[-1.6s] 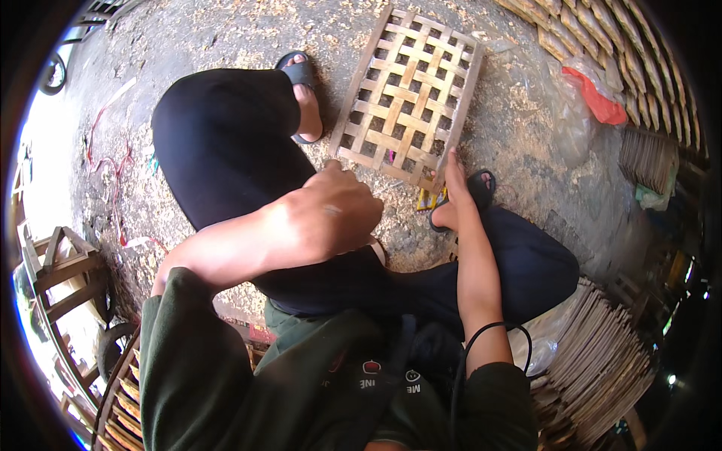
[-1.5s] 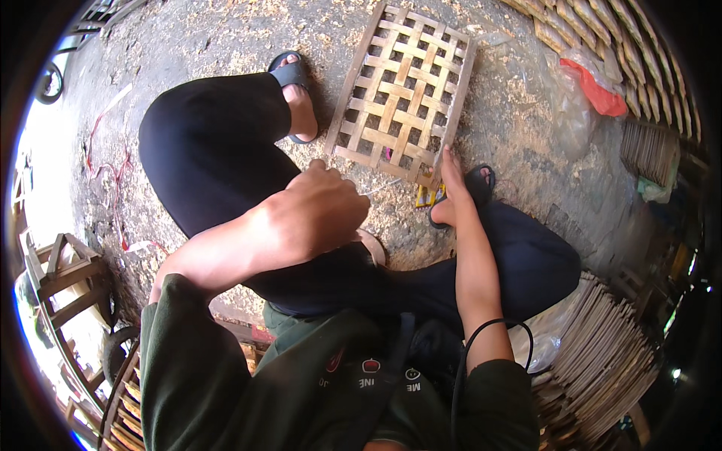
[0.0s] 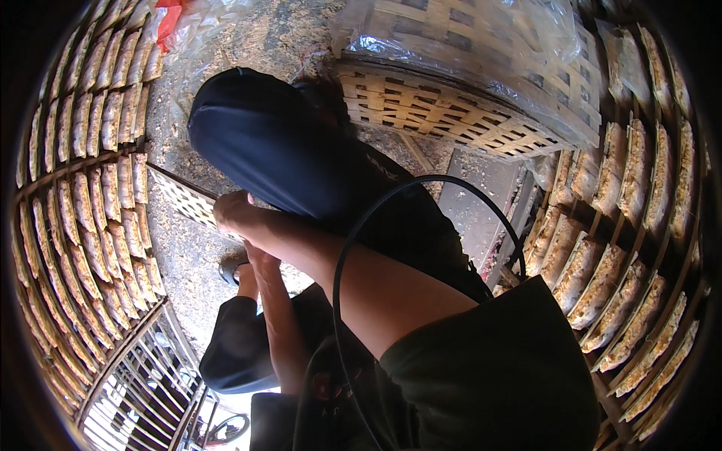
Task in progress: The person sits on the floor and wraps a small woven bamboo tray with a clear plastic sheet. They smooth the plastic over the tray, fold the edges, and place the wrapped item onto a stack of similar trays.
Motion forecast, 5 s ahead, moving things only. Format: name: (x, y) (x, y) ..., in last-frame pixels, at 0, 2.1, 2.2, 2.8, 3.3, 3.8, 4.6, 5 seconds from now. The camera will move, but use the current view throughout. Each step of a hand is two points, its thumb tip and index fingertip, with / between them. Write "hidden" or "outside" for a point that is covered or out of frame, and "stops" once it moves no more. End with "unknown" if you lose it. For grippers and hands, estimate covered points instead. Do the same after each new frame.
small woven bamboo tray: (186, 197) (195, 226) (195, 226) (197, 221) (193, 223) (185, 229) (158, 207) (169, 224)
bunch of woven bamboo trays: (446, 115) (446, 115) (446, 115) (451, 133) (453, 126) (450, 136) (477, 182) (474, 182)
left hand: (238, 226)/(252, 212) (245, 249)/(247, 243) (245, 249)/(248, 243) (240, 242)/(238, 244) stops
right hand: (231, 231)/(232, 221) (396, 155)/(393, 139) (390, 149)/(384, 134) (355, 104)/(357, 104) (369, 131)/(343, 94) (434, 147)/(432, 121) (479, 170)/(496, 158) (481, 168)/(499, 151)

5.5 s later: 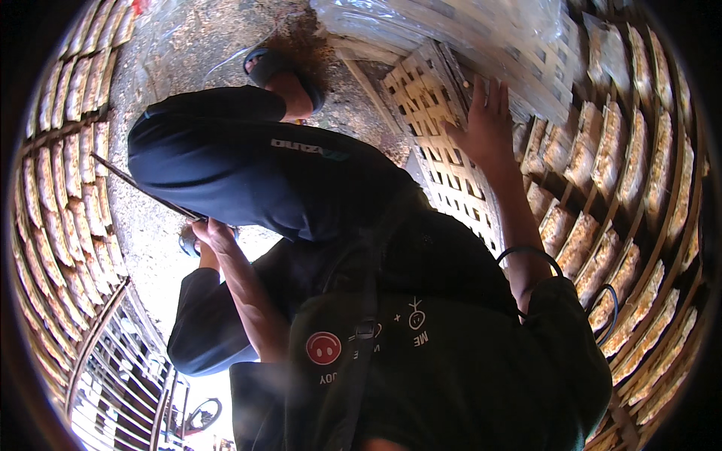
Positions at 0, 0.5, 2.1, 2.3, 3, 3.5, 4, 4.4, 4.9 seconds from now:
small woven bamboo tray: (147, 192) (132, 200) (112, 184) (126, 178) (148, 196) (148, 221) stops
bunch of woven bamboo trays: (446, 147) (424, 102) (424, 102) (424, 102) (424, 102) (424, 102) hidden hidden hidden
flat bamboo stick: (368, 92) (368, 92) (331, 85) (336, 73) (217, 13) (78, 158) (153, 122) (159, 116) (144, 131)
left hand: (212, 206)/(195, 199) (191, 227)/(196, 216) (196, 224)/(202, 209) (193, 210)/(202, 194) (175, 209)/(178, 196) (177, 206)/(172, 202) (190, 184)/(181, 201) stops
right hand: (444, 110)/(471, 70) (346, 126)/(364, 100) (345, 128)/(353, 128) (349, 109)/(349, 117) (294, 55)/(293, 59) (94, 88)/(102, 78) (152, 72)/(162, 54) (151, 78)/(163, 58) (146, 89)/(156, 70)

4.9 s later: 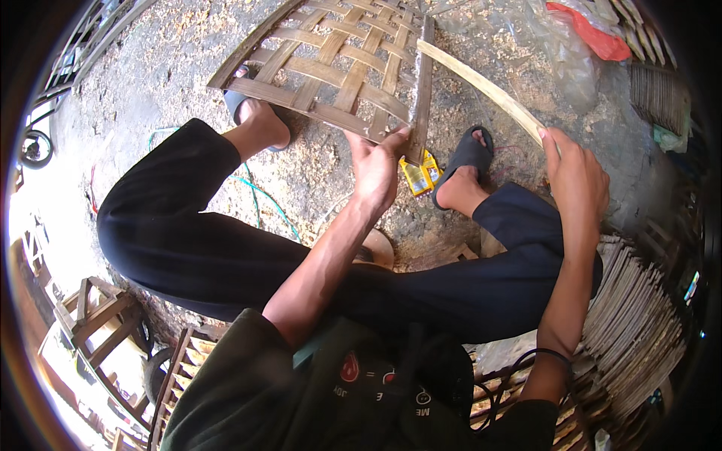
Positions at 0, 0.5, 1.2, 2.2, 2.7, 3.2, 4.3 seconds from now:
small woven bamboo tray: (335, 56) (345, 47) (371, 38) (358, 50) (368, 69) (381, 60) (380, 62)
flat bamboo stick: (487, 88) (531, 57) (515, 105) (488, 98) (421, 62) hidden (505, 220)
left hand: (405, 133)/(369, 103) (375, 116)/(335, 79) (364, 109)/(340, 73) (395, 126)/(350, 81) (422, 158)/(388, 116) (409, 143)/(373, 97) (384, 123)/(392, 112)
right hand: (549, 137)/(553, 137) (568, 135)/(564, 140) (572, 162)/(570, 166) (579, 169)/(581, 165) (502, 107)/(510, 112) (652, 184)/(645, 179) (498, 304)/(498, 304)

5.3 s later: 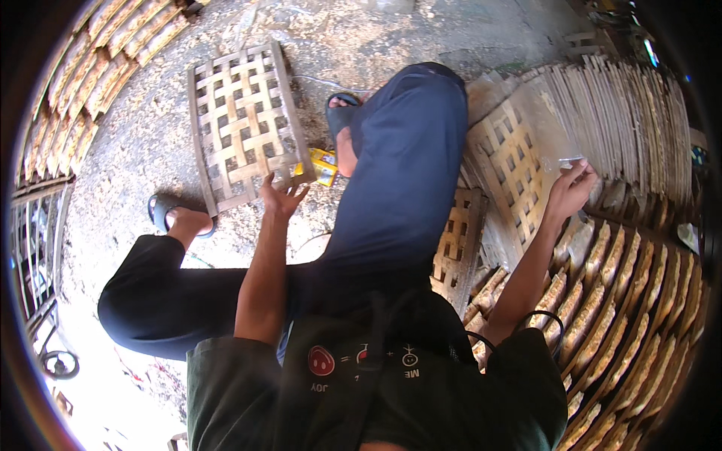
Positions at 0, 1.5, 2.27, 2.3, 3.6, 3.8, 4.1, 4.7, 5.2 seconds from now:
small woven bamboo tray: (246, 124) (298, 73) stops
clear plastic sheet: (525, 152) (532, 156) (446, 147) (446, 146) (485, 135) (512, 159) (547, 183) (541, 183) (592, 154)
clear plastic sheet: hidden hidden hidden hidden (491, 294) (487, 309) (580, 286) (585, 266) (622, 249)
left hand: (272, 172)/(287, 178) (275, 70)/(260, 35) (422, 70)/(412, 30) (424, 72)/(414, 34) (582, 129)/(591, 112) (591, 84)/(601, 76) (628, 74)/(629, 72) (562, 108)/(569, 115) (620, 87)/(627, 91)
right hand: (584, 163)/(581, 167) (610, 146)/(607, 149) (492, 249)/(502, 217) (502, 249)/(510, 219) (449, 260)/(462, 248) (539, 260)/(541, 257) (633, 243)/(643, 236) (601, 250)/(612, 252) (619, 229)/(621, 226)

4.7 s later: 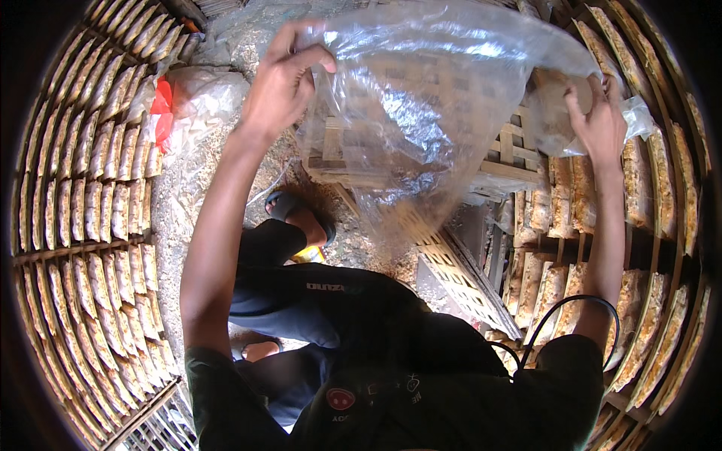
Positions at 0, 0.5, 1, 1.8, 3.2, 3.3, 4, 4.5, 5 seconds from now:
clear plastic sheet: (423, 107) (429, 12) (421, 47) (424, 81) (428, 102) (430, 102) (426, 99) (424, 102) (414, 43)
clear plastic sheet: (575, 118) (597, 47) (586, 106) (574, 174) (573, 176) (580, 190) (545, 225) (535, 219) (516, 276)
left hand: (308, 55)/(324, 46) outside (330, 98)/(337, 89) (332, 138)/(338, 128) (321, 170)/(338, 152) (330, 174)/(341, 144) unknown
right hand: (571, 81)/(587, 67) (569, 31)/(568, 25) (555, 121)/(549, 115) (534, 205)/(531, 192) (525, 148)/(540, 133) (535, 179)/(547, 142) (495, 214)/(491, 189) (514, 204)/(523, 186) (520, 154)/(532, 114)

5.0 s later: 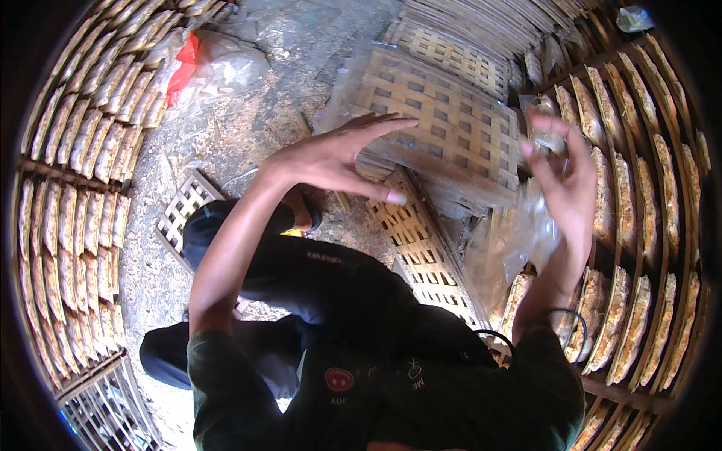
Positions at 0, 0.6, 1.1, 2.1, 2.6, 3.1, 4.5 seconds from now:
clear plastic sheet: (517, 237) (108, 176) (147, 256) (122, 234) (121, 233) (132, 217) (138, 174)
left hand: (393, 202)/(410, 122) (138, 248)/(83, 218) (115, 266)/(128, 271) (109, 281)/(106, 284) (94, 285)/(86, 275) (52, 218)/(62, 214) (48, 200)/(50, 189)

